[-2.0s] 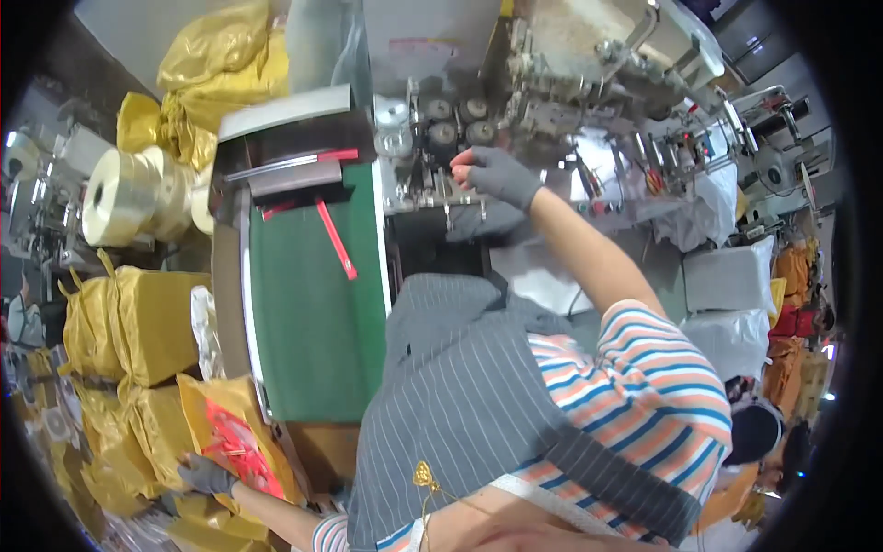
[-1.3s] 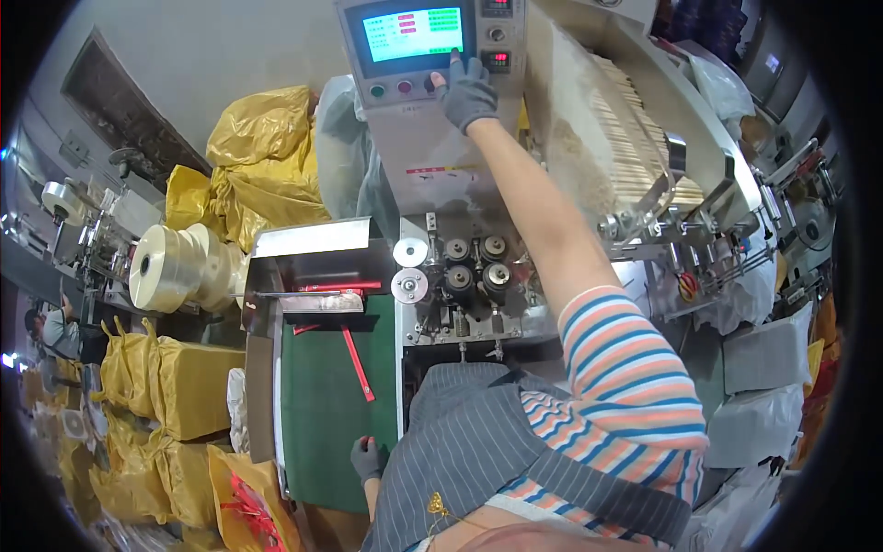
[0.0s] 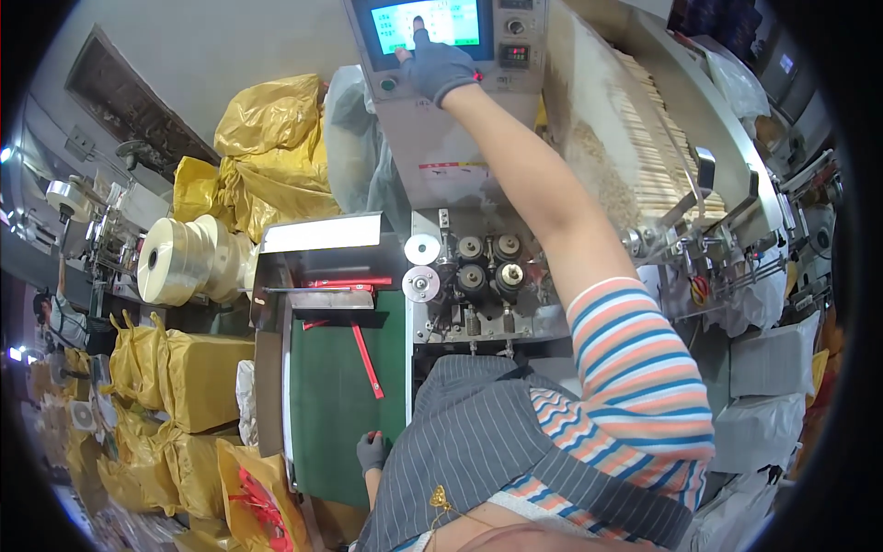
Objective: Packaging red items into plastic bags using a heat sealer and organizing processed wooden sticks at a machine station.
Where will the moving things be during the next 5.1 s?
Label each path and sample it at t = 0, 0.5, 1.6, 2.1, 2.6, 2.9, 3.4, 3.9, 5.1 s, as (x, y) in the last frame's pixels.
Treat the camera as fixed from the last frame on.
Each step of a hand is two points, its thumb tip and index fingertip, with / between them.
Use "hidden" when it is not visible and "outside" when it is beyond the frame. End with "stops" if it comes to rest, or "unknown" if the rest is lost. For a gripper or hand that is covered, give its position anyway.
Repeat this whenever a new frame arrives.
pile of wooden sticks: (662, 145) (662, 145) (662, 145) (662, 145) (662, 145) (662, 145) (662, 145) (614, 154) (639, 118)
left hand: (378, 433)/(376, 434) (378, 439)/(377, 441) (384, 438)/(383, 440) (381, 435)/(377, 434) (446, 327)/(446, 310) (675, 209)/(661, 174) (694, 201)/(683, 219) (697, 216)/(693, 231) (692, 224)/(693, 238)
right hand: (398, 55)/(423, 22) (403, 68)/(430, 39) (441, 66)/(474, 45) (444, 250)/(451, 217) (609, 418)/(616, 404) (707, 375)/(711, 357) (734, 110)/(717, 107) (573, 109)/(570, 114) (592, 48)/(593, 51)

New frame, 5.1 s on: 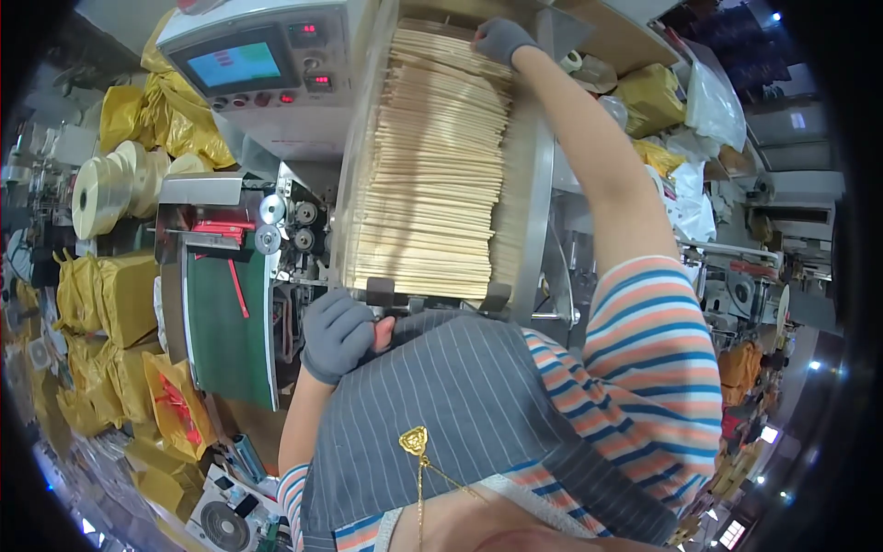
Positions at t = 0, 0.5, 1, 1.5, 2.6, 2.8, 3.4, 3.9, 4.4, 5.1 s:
pile of wooden sticks: (435, 166) (434, 161) (439, 167) (435, 174) (441, 204) (441, 204) (434, 194) (433, 197) (435, 179) (441, 194)
small bunch of wooden sticks: hidden hidden hidden hidden hidden (234, 352) (302, 322) (295, 336) (311, 285) (326, 337)
left hand: (387, 313)/(364, 332) (386, 319)/(363, 335) (381, 331)/(367, 332) (385, 323)/(366, 336) (314, 305)/(338, 232) (199, 318)/(245, 292) (309, 288)/(318, 281) (299, 302)/(313, 294) (316, 277)/(326, 265) (329, 297)/(329, 285)
right hand: (473, 40)/(479, 40) (461, 12)/(469, 13) (438, 27)/(445, 20) (484, 134)/(478, 127) (503, 220)/(498, 206) (408, 292)/(384, 215) (456, 67)/(455, 4) (418, 61)/(444, 14) (392, 200)/(415, 162) (441, 13)/(461, 20)

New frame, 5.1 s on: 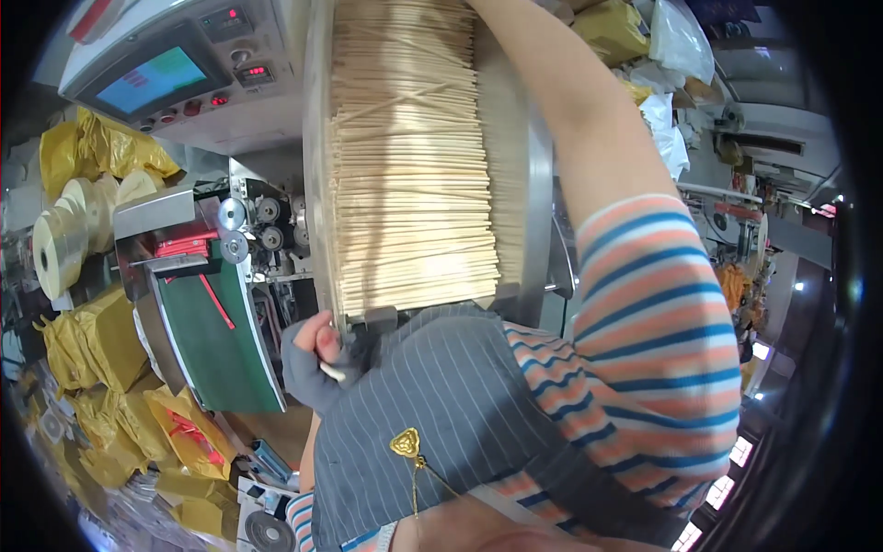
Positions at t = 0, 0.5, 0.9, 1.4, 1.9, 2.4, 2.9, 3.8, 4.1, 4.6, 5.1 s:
pile of wooden sticks: (411, 166) (412, 185) (411, 159) (417, 166) (411, 167) (407, 168) (412, 164) (415, 181) (415, 181) (409, 163) (408, 155)
small bunch of wooden sticks: (331, 370) (323, 376) (316, 335) (324, 342) (335, 383) (329, 375) (335, 381) (266, 286) (195, 403) (277, 341) (299, 321)
left hand: (322, 327)/(318, 311) (317, 328)/(310, 315) (313, 308)/(311, 293) (315, 311)/(315, 298) (328, 337)/(322, 323) (323, 332)/(317, 321) (330, 335)/(323, 323) (256, 296)/(271, 269) (186, 385)/(214, 339) (294, 336)/(291, 322) (318, 304)/(312, 300)
right hand: outside (367, 9)/outside (353, 134)/(389, 95) (402, 52)/(407, 15) (379, 10)/(380, 3) (427, 10)/(425, 7) (430, 3)/(426, 2) (444, 178)/(414, 154) (432, 186)/(421, 177) (410, 272)/(358, 182) (422, 8)/outside

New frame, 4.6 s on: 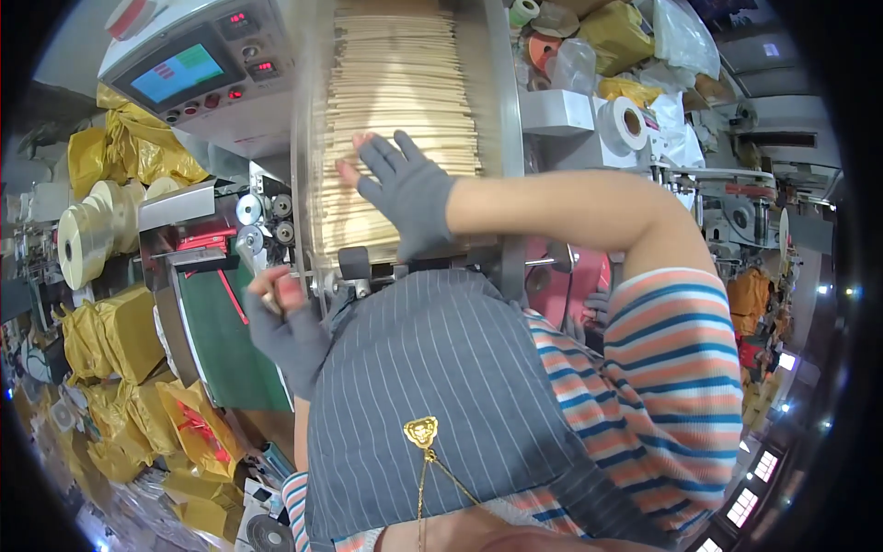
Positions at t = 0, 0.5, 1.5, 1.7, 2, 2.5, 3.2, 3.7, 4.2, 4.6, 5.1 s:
pile of wooden sticks: (400, 145) (405, 145) (404, 175) (404, 159) (398, 137) (396, 134) (405, 150) (408, 158) (401, 145) (401, 145) (406, 171)
small bunch of wooden sticks: (262, 286) (287, 275) (282, 290) (285, 266) (297, 254) (300, 280) (296, 287) (294, 288) (212, 268) (167, 349) (299, 325)
left hand: (277, 280)/(277, 271) (305, 258)/(302, 257) (302, 267)/(296, 265) (302, 257)/(299, 254) (308, 253)/(305, 248) (311, 264)/(307, 259) (310, 270)/(304, 265) (308, 268)/(303, 265) (237, 252)/(251, 230) (189, 327)/(189, 302) (313, 286)/(303, 285)
right hand: (403, 246)/(351, 158) (401, 10)/outside (362, 22)/(397, 7) (352, 68)/(386, 50) (372, 195)/(398, 147) (414, 2)/(426, 8) (436, 73)/(436, 72) (438, 76)/(435, 70) (381, 83)/(367, 81) (344, 126)/(342, 107) (372, 12)/(384, 2)

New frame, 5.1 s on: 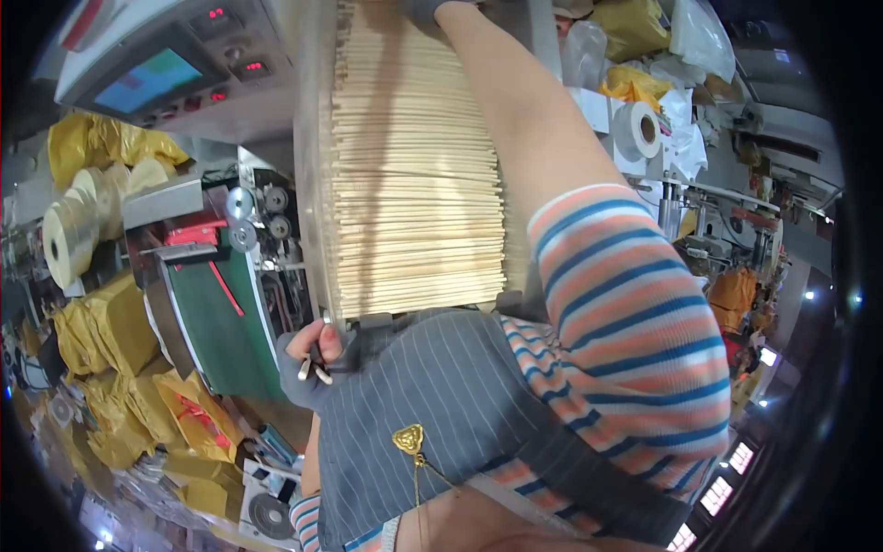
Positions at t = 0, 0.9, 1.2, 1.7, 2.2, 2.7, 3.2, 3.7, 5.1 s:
pile of wooden sticks: (414, 172) (411, 165) (424, 132) (426, 141) (414, 151) (454, 185) (414, 124) (412, 147) (420, 187)
small bunch of wooden sticks: (313, 367) (310, 325) (311, 321) (316, 344) (322, 363) (217, 389) (307, 335) (306, 336) (320, 384)
left hand: (325, 325)/(313, 323) (325, 304)/(317, 299) (324, 300)/(317, 297) (326, 311)/(318, 310) (327, 320)/(318, 317) (216, 365)/(221, 289) (302, 328)/(298, 298) (303, 313)/(302, 298) (321, 333)/(312, 316)
right hand: outside (421, 199)/(380, 109) (399, 189)/(400, 120) outside (479, 50)/(473, 40) (433, 284)/(423, 250) outside (352, 73)/(393, 46) (379, 3)/(399, 3)

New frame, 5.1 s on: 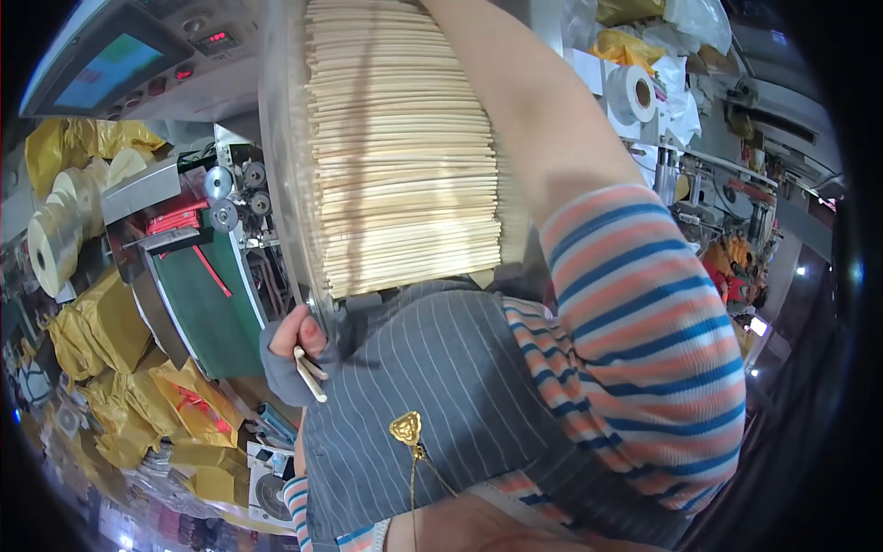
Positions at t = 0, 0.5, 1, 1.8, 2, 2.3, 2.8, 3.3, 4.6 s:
pile of wooden sticks: (403, 152) (400, 144) (401, 92) (396, 110) (400, 114) (393, 132) (399, 122) stops
small bunch of wooden sticks: (309, 373) (299, 318) (295, 301) (305, 339) (311, 352) (307, 368) (295, 305) (303, 313) (335, 365)
left hand: (306, 319)/(294, 302) (304, 293)/(292, 283) (306, 288)/(292, 274) (305, 303)/(296, 294) (307, 311)/(302, 300) (308, 321)/(297, 305) (301, 294)/(290, 277) (308, 294)/(298, 282) (326, 329)/(317, 310)
right hand: outside (364, 125)/(368, 53) (376, 134)/(359, 50) outside outside outside (343, 132)/(378, 69) outside outside

